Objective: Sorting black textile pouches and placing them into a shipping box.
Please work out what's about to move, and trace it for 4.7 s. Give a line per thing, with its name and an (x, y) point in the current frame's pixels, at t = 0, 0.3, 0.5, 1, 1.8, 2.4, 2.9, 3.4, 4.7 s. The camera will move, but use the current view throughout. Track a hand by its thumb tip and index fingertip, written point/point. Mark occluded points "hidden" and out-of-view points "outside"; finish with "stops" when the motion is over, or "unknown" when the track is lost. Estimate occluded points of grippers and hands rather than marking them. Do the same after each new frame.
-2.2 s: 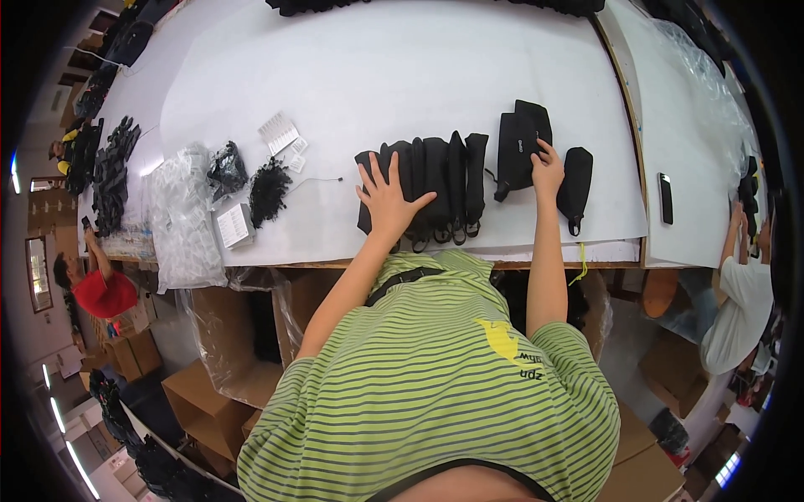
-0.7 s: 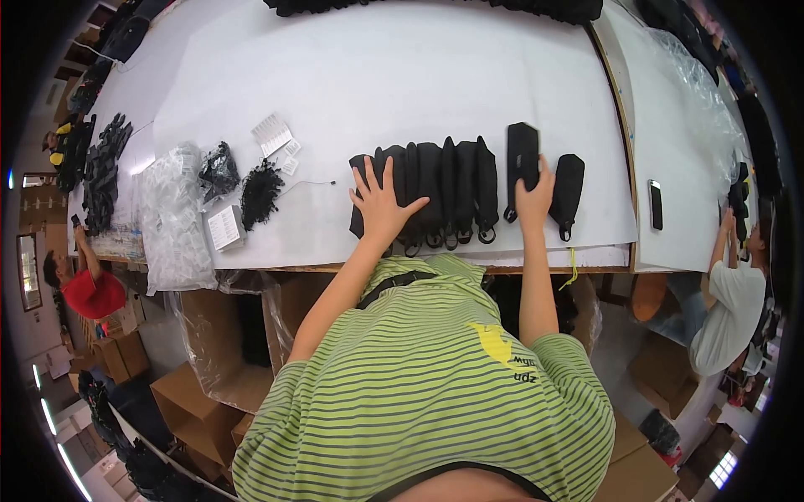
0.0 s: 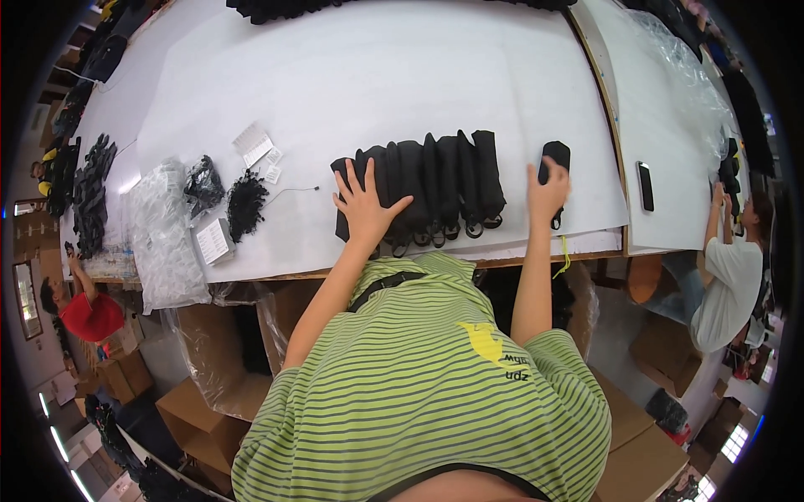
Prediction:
row of black pouches: (418, 187) (417, 185) (428, 185) (419, 188) (424, 187) (261, 307) (263, 318) (290, 307) hidden
black pouch: (554, 173) (539, 167) (511, 175) (497, 173) hidden hidden hidden hidden hidden
left hand: (410, 200)/(370, 160) (404, 196)/(365, 160) (372, 185)/(334, 160) (355, 188)/(347, 186) (395, 199)/(377, 174) (247, 349)/(244, 331) (263, 337)/(269, 334) (285, 322)/(289, 333) (202, 342)/(195, 344)
right hand: (530, 166)/(547, 157) (522, 180)/(550, 160) (502, 178)/(532, 159) (489, 161)/(499, 166) (465, 193)/(470, 187) (291, 312)/(304, 272) (261, 311)/(259, 294) (295, 290)/(289, 275) (274, 344)/(276, 344)

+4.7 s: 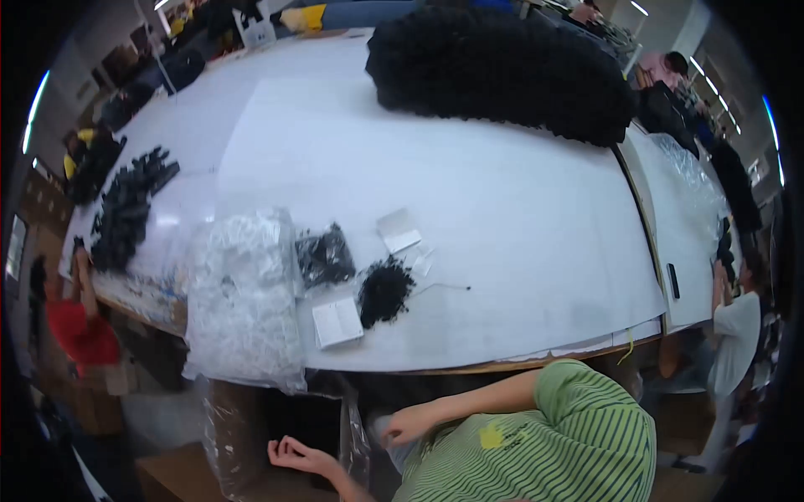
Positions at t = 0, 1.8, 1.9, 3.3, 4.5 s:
bunch of black pouches: hidden (439, 8) (453, 1) (612, 266) (612, 266)
black pouch: hidden hidden hidden (484, 287) (457, 314)
left hand: (289, 437)/(275, 439) (376, 58)/(361, 53) (384, 71)/(367, 65) (456, 333)/(436, 305) (467, 322)/(431, 318)
right hand: (396, 443)/(390, 444) (453, 54)/(441, 30) (461, 68)/(451, 43) (508, 293)/(506, 273) (477, 329)/(475, 305)

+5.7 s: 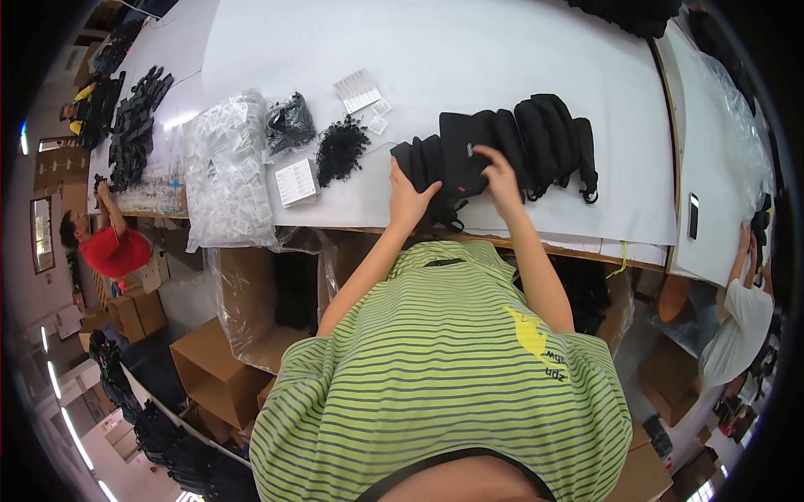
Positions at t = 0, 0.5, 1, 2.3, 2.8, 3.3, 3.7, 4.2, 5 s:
row of black pouches: (418, 169) (428, 169) (438, 172) (448, 173) (448, 177) (448, 178) (429, 172) (429, 175) (439, 177)
black pouch: (465, 151) (450, 164) (463, 166) hidden hidden hidden hidden hidden hidden
black pouch: hidden (484, 150) (484, 150) (502, 141) (488, 174) (485, 183) (461, 174) hidden hidden
black pouch: hidden hidden hidden hidden (511, 149) (511, 149) (511, 149) (511, 149) (487, 169)
left hand: (440, 185)/(389, 157) (435, 187)/(389, 158) (455, 184)/(405, 147) (475, 185)/(430, 138) (473, 185)/(430, 137) (469, 185)/(427, 138) (449, 182)/(414, 137) (463, 176)/(415, 137) (467, 175)/(418, 136)
right hand: (486, 173)/(480, 147) (463, 197)/(456, 172) (454, 197)/(466, 173) (504, 166)/(508, 145) (497, 189)/(494, 173) (489, 183)/(495, 166) (463, 180)/(462, 170) (457, 187)/(465, 163) (489, 182)/(496, 167)

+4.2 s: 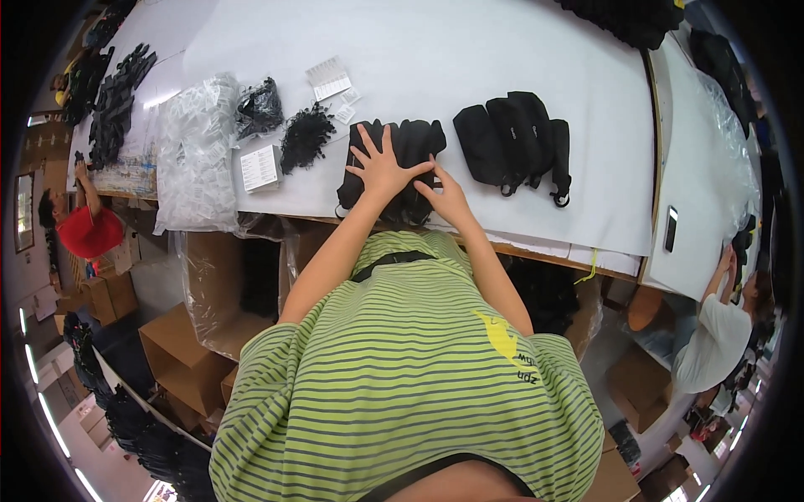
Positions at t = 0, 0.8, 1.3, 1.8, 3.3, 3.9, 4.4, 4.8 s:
row of black pouches: (394, 166) (405, 169) (404, 169) (404, 170) (418, 170) (417, 171) (424, 170) (425, 170)
black pouch: (479, 144) (456, 164) (451, 170) (451, 170) hidden hidden hidden hidden
black pouch: (506, 137) (506, 137) (506, 137) (506, 143) (474, 173) hidden hidden hidden
black pouch: hidden hidden hidden hidden (528, 134) (500, 156) (485, 170) (486, 170)
left hand: (430, 169)/(384, 127) (434, 168)/(388, 126) (449, 174)/(397, 125) (446, 174)/(398, 127) (474, 183)/(481, 162) (472, 182)/(480, 160) (476, 187)/(494, 169) (481, 195)/(493, 171)
right hand: (423, 180)/(433, 156) (457, 177)/(466, 163) (465, 175)/(477, 153) (514, 153)/(528, 130) (536, 151)/(558, 134) (508, 171)/(521, 153) (501, 180)/(504, 162) (520, 151)/(543, 123)

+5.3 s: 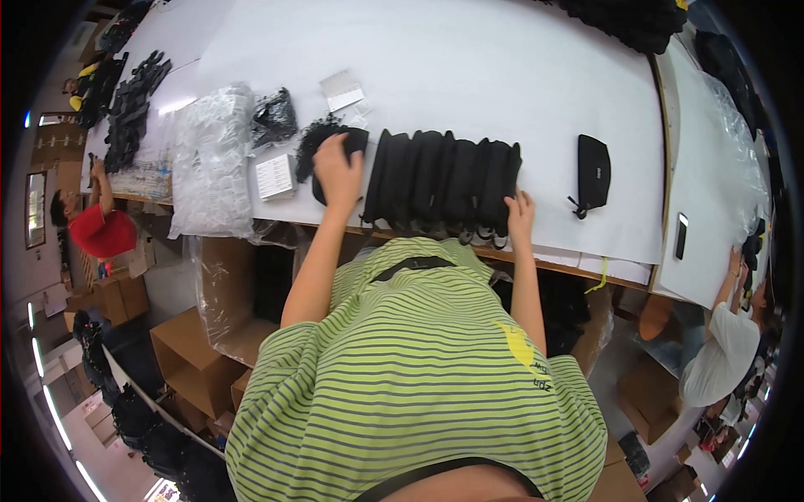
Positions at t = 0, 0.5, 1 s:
black pouch: (342, 163) (368, 169) (382, 167)
left hand: (363, 156)/(349, 141) (374, 180)/(353, 164) (404, 182)/(385, 169)
right hand: (507, 197)/(515, 184) (510, 194)/(514, 186) (486, 203)/(496, 194)

